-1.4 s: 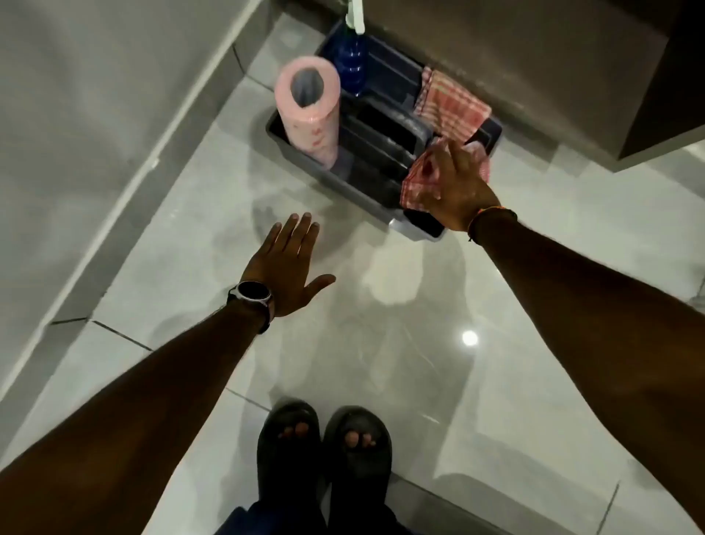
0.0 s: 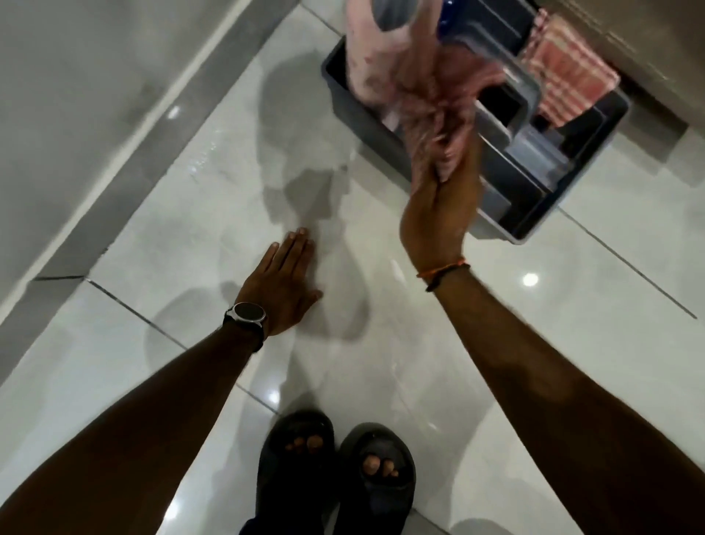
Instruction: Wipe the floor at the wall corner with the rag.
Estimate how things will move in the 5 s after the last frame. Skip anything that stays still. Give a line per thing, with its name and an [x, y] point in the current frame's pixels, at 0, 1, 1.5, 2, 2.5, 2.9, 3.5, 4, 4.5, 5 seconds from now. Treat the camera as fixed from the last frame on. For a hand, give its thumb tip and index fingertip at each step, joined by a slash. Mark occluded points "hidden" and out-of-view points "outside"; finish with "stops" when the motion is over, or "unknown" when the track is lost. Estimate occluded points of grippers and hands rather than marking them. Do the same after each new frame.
red and white checked rag: [438, 97] [267, 127] [223, 162] [158, 233] [241, 140] [154, 241] [281, 92] [200, 171] [274, 93] [148, 242]
left hand: [318, 288]/[304, 242] [247, 309]/[230, 269] [234, 336]/[223, 297] [229, 336]/[223, 317] [230, 336]/[219, 294] [231, 337]/[222, 310] [231, 336]/[221, 296] [231, 336]/[221, 296] [231, 337]/[220, 296] [231, 336]/[220, 302]
right hand: [436, 170]/[454, 128] [225, 155]/[239, 116] [208, 216]/[206, 191] [134, 284]/[116, 251] [226, 194]/[219, 160] [143, 308]/[124, 269] [250, 119]/[256, 87] [185, 222]/[171, 199] [227, 115]/[245, 84] [154, 291]/[126, 276]

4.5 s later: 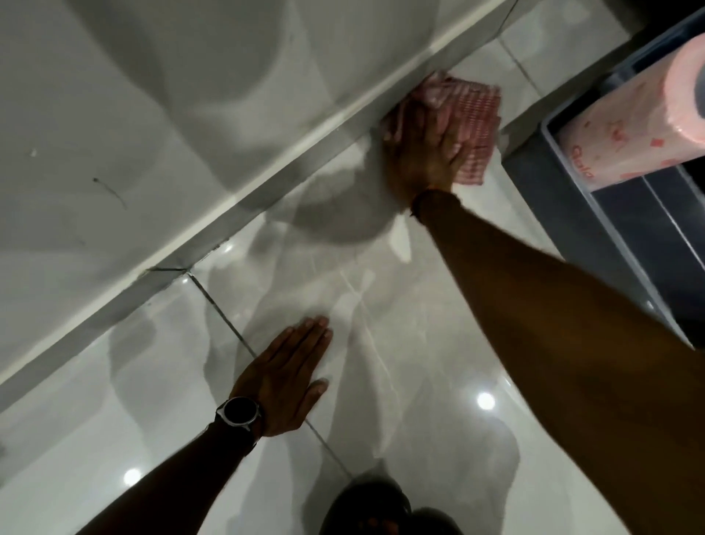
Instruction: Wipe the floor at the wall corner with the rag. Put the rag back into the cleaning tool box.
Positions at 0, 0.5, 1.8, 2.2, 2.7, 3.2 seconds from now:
red and white checked rag: [446, 125] [264, 250] [367, 224] [576, 214] outside outside
left hand: [320, 375]/[321, 327] [320, 374]/[316, 331] [329, 366]/[321, 315] [472, 342]/[460, 276] [679, 326]/[682, 251] [648, 320]/[662, 251]
right hand: [388, 135]/[414, 106] [258, 305]/[232, 281] [385, 255]/[354, 247] [594, 276]/[567, 227] outside outside

